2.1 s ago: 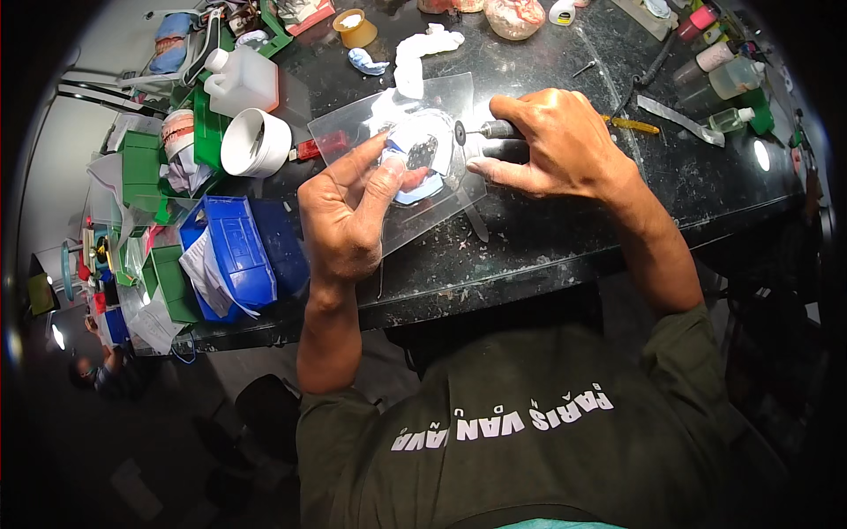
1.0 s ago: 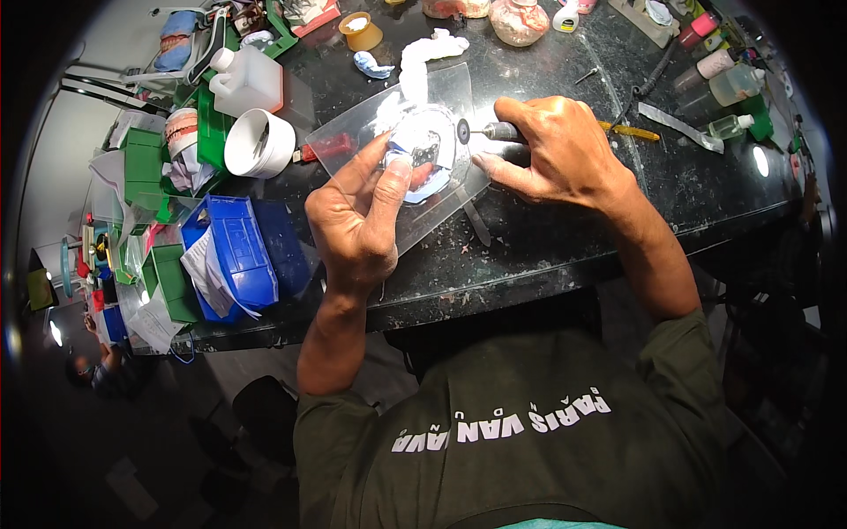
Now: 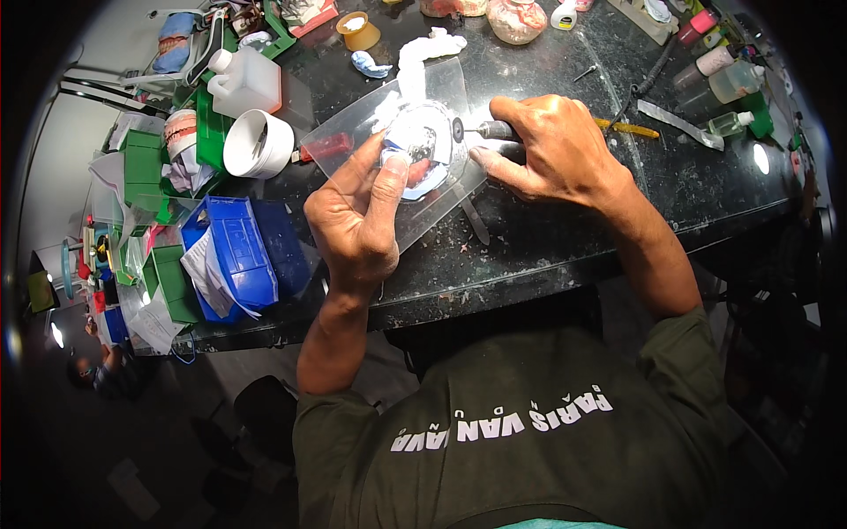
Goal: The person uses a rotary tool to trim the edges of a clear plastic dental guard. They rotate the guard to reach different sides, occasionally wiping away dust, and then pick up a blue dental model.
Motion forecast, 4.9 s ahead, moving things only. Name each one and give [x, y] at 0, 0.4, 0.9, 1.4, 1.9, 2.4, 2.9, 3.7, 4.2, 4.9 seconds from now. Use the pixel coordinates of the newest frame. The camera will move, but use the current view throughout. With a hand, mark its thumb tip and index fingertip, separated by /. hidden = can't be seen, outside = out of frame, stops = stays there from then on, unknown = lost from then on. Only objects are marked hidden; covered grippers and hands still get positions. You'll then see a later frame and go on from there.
clear plastic sheet formed over a blue dental model: [412, 149] [411, 147] [403, 145] [401, 145] stops
left hand: [396, 163]/[396, 126] [394, 161]/[392, 125] [383, 157]/[385, 125] [384, 159]/[384, 127] [386, 159]/[386, 127] [385, 160]/[383, 129] [383, 159]/[382, 126] [381, 160]/[380, 127] stops

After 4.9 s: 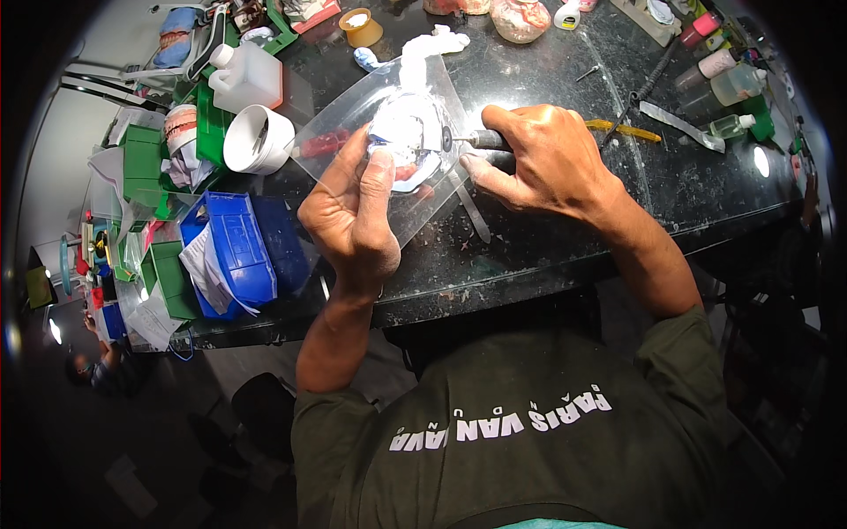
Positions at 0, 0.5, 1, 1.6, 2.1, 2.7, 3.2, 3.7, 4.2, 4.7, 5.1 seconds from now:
clear plastic sheet formed over a blue dental model: [398, 142] [396, 140] [394, 140] [398, 141] [407, 153] [406, 154] [384, 135] [434, 137] [451, 170] [418, 155] [421, 153]
rotary tool with cutting disc: [494, 140] [491, 141] [490, 143] [497, 147] [494, 160] [493, 162] [504, 140] [570, 98] [544, 104] [506, 129] [505, 127]
left hand: [379, 157]/[379, 121] [375, 156]/[376, 123] [368, 157]/[380, 128] [367, 146]/[373, 115] [392, 150]/[402, 126] [393, 150]/[405, 127] [365, 142]/[377, 117] [388, 176]/[420, 145] [438, 176]/[455, 157] [415, 159]/[434, 143] [416, 159]/[435, 144]
right hand: [468, 165]/[504, 140] [467, 165]/[503, 143] [467, 170]/[500, 141] [468, 176]/[505, 143] [470, 198]/[507, 153] [470, 198]/[504, 154] [467, 174]/[509, 142] [529, 111]/[544, 116] [519, 120]/[534, 109] [468, 162]/[516, 139] [465, 161]/[513, 139]

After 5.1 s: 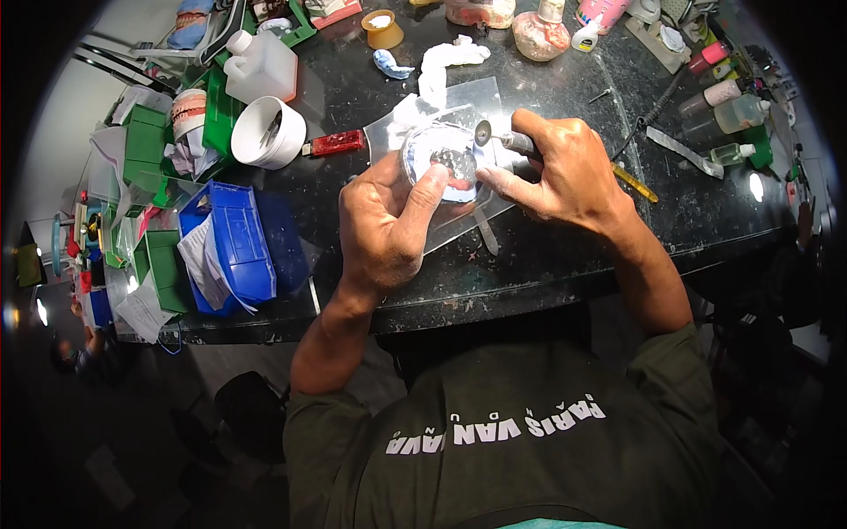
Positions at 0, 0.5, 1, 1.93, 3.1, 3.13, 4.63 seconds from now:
rotary tool with cutting disc: [521, 143] [519, 144] [533, 149] [523, 158] stops
left hand: [437, 167]/[455, 154] [439, 169]/[456, 153] [421, 158]/[424, 146] [428, 169]/[434, 155] stops
right hand: [481, 173]/[527, 155] [481, 175]/[524, 155] [495, 198]/[538, 148] [492, 211]/[533, 156] [492, 208]/[528, 154] stops

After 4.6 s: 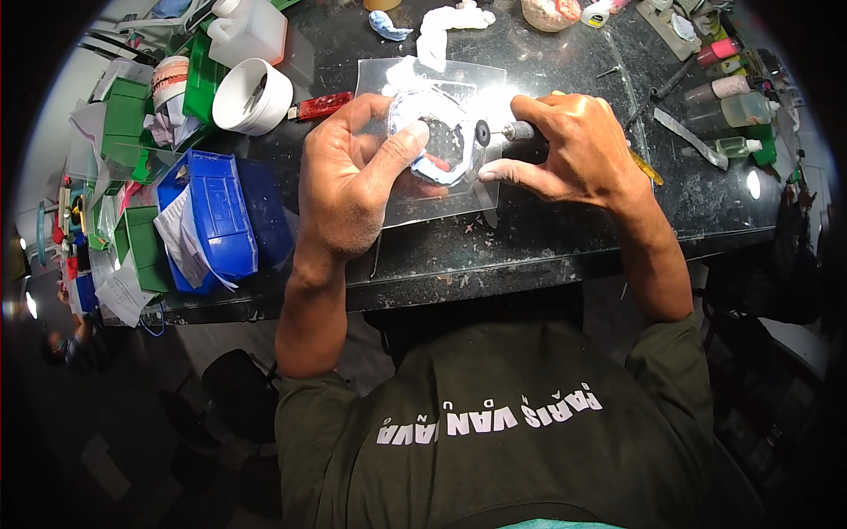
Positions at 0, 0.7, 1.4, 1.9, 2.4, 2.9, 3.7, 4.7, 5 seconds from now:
clear plastic sheet formed over a blue dental model: [430, 136] [427, 134] [425, 127] [423, 124] [420, 123] [419, 122] [417, 116] [410, 113] [411, 113]
left hand: [420, 126]/[426, 116] [416, 125]/[423, 114] [414, 120]/[424, 108] [408, 121]/[418, 108] [405, 122]/[415, 104] [405, 120]/[415, 103] [399, 117]/[409, 98] [400, 114]/[402, 103] [394, 117]/[403, 100]

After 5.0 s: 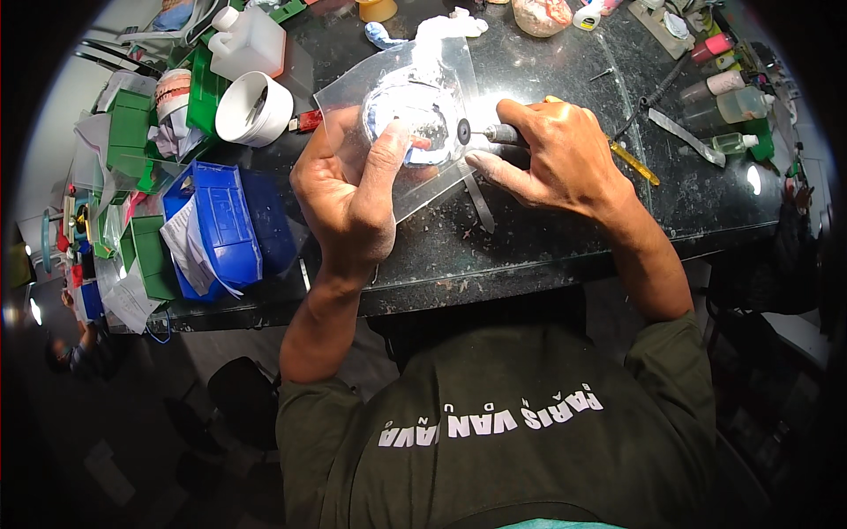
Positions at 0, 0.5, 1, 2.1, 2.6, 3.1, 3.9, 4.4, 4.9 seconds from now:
clear plastic sheet formed over a blue dental model: [406, 123] [404, 123] [397, 112] stops
left hand: [391, 128]/[399, 111] [392, 130]/[396, 108] [383, 119]/[385, 99] [376, 128]/[381, 103] [375, 127]/[378, 104] [381, 129]/[371, 105] [381, 127]/[366, 102] [376, 127]/[364, 94] [372, 126]/[364, 97]

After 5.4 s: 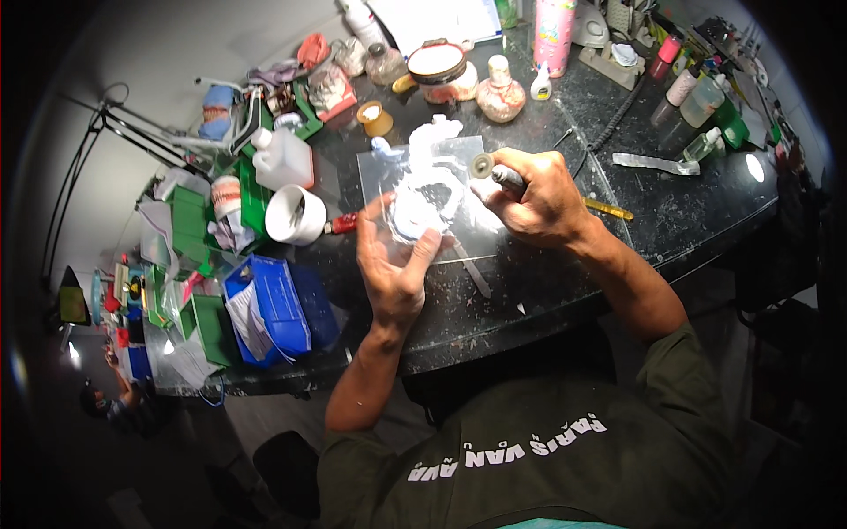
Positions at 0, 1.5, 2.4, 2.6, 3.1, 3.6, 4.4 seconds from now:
clear plastic sheet formed over a blue dental model: [426, 205] [433, 220] [434, 219] [432, 221] [433, 221] [428, 217] [426, 217]
rotary tool with cutting disc: [510, 179] [504, 194] stops
left hand: [433, 230]/[397, 194] [417, 222]/[421, 218] [419, 224]/[423, 216] [418, 221]/[423, 220] [418, 223]/[422, 219] [413, 220]/[417, 212] [413, 216]/[418, 217]
right hand: [483, 191]/[487, 175] [481, 232]/[518, 198] stops

